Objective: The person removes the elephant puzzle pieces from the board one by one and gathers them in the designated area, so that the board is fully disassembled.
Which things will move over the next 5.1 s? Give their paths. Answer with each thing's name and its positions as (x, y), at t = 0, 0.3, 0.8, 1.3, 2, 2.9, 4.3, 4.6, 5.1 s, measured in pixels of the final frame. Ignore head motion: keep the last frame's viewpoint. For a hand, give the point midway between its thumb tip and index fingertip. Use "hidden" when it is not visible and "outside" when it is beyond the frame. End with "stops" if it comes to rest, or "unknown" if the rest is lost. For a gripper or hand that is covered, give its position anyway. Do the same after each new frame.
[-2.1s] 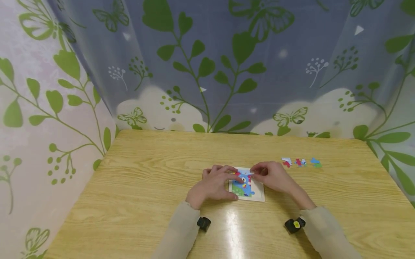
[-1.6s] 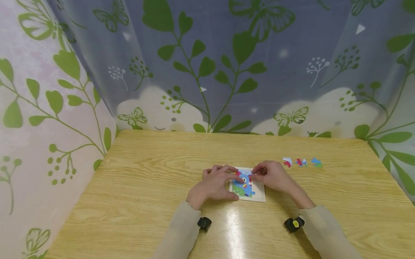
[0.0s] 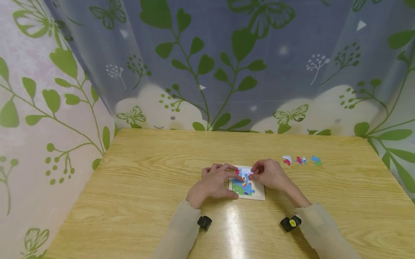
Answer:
light blue and magenta puzzle piece: (244, 171) (244, 171) (245, 171) (245, 171) (246, 171) (255, 172) (290, 173) stops
right hand: (249, 173) (249, 172) (248, 170) (247, 171) (247, 169) (256, 167) (289, 169) stops

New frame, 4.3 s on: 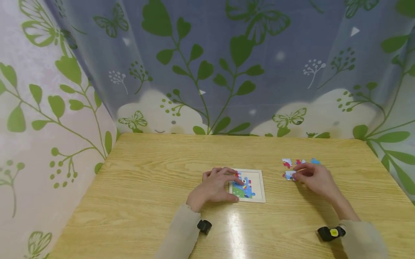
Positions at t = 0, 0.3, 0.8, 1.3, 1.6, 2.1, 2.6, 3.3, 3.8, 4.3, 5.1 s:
left hand: (240, 188) (239, 189) (239, 188) (238, 182) (239, 180) (238, 178) (238, 177) (237, 178) (237, 178) (237, 183) (237, 183)
right hand: (288, 171) (288, 171) (287, 170) (267, 174) (256, 173) (247, 175) (243, 176) stops

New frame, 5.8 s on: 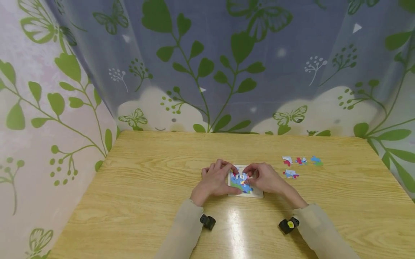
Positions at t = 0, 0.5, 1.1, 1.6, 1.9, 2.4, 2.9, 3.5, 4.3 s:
blue puzzle piece with elephant eye: (244, 178) (244, 177) (243, 177) (243, 177) (245, 178) (255, 180) (272, 180) (285, 180) (304, 178)
right hand: (243, 175) (243, 175) (244, 173) (243, 172) (245, 171) (254, 173) (269, 173) (282, 173) (302, 170)

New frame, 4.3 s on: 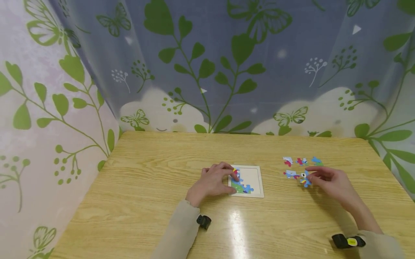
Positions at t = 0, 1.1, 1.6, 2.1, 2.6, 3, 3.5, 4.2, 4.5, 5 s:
right hand: (302, 170) (302, 169) (304, 168) (297, 170) (283, 174) (269, 176) (257, 179) (249, 183) (246, 185) (246, 187)

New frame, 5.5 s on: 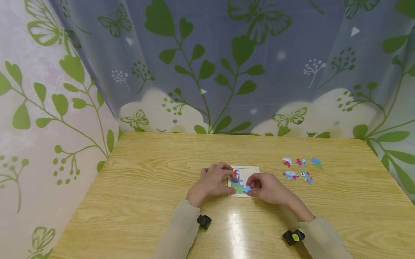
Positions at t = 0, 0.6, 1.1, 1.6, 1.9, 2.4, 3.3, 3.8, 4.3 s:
blue and green puzzle piece: (245, 189) (245, 189) (245, 189) (252, 188) (257, 187) (272, 185) (293, 184) (308, 181) (321, 178)
right hand: (246, 187) (247, 186) (248, 185) (253, 183) (260, 182) (271, 179) (292, 178) (308, 176) (320, 173)

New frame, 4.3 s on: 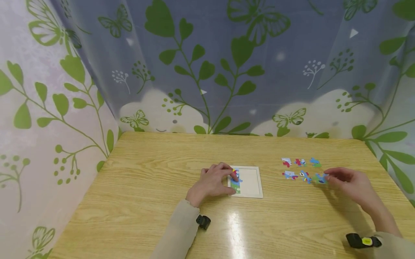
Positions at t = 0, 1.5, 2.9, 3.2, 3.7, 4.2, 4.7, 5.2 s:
left hand: (235, 184) (235, 184) (230, 171) stops
right hand: (319, 173) (318, 171) (274, 168) (262, 169) (246, 170) (243, 170) (239, 172) (237, 173)

